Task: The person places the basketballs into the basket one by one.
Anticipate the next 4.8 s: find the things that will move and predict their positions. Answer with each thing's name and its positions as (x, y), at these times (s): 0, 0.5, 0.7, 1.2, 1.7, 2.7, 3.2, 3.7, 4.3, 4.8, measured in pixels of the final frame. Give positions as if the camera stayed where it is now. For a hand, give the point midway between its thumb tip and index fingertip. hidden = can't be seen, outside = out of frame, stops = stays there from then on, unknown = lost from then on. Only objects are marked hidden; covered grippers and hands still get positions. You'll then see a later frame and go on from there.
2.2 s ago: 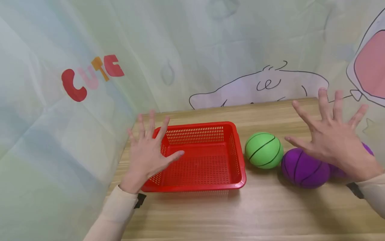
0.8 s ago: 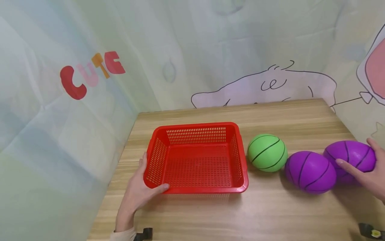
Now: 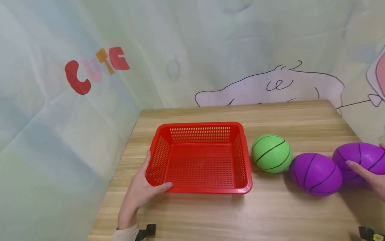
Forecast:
larger purple basketball: (360, 164) (360, 141) (346, 135) (275, 128) (222, 157) (218, 167) stops
right hand: (358, 150) (358, 132) (340, 126) (265, 123) (208, 158) (204, 164) (212, 152) (244, 131) (330, 116) (340, 129)

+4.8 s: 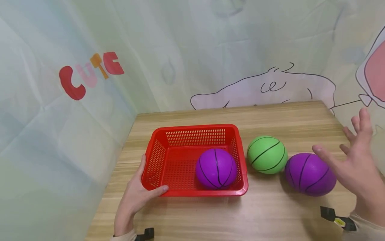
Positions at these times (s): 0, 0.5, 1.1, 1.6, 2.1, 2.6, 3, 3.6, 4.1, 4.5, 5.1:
smaller purple basketball: (310, 174) (310, 174) (310, 174) (309, 174) (309, 173) (313, 171) (316, 152) (259, 135) (213, 138) (182, 144) (168, 156)
right hand: (331, 130) (326, 145) (310, 159) (304, 162) (301, 162) (306, 160) (308, 144) (253, 128) (205, 134) (172, 142) (156, 154)

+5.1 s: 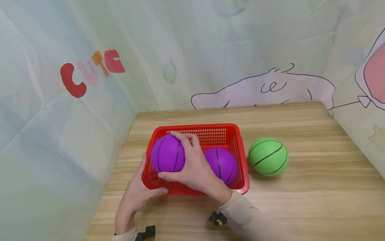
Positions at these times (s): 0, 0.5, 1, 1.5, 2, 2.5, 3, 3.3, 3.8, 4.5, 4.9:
smaller purple basketball: (170, 155) (166, 169) (168, 169) (169, 169) (173, 169) (175, 168) (176, 168) stops
right hand: (158, 152) (153, 166) (155, 166) (158, 167) (160, 166) (161, 166) (164, 164) (170, 153) (211, 125) (275, 117) (271, 132)

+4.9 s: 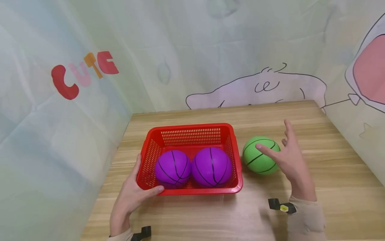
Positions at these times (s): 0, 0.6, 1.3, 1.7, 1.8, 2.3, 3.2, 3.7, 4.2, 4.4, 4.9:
green basketball: (262, 155) (262, 155) (261, 155) (261, 155) (262, 155) (271, 137) (230, 117) (199, 122) (189, 128) (188, 130) (187, 136)
right hand: (264, 131) (257, 144) (251, 146) (252, 145) (253, 145) (264, 129) (224, 110) (191, 114) (181, 121) (180, 123) (182, 129)

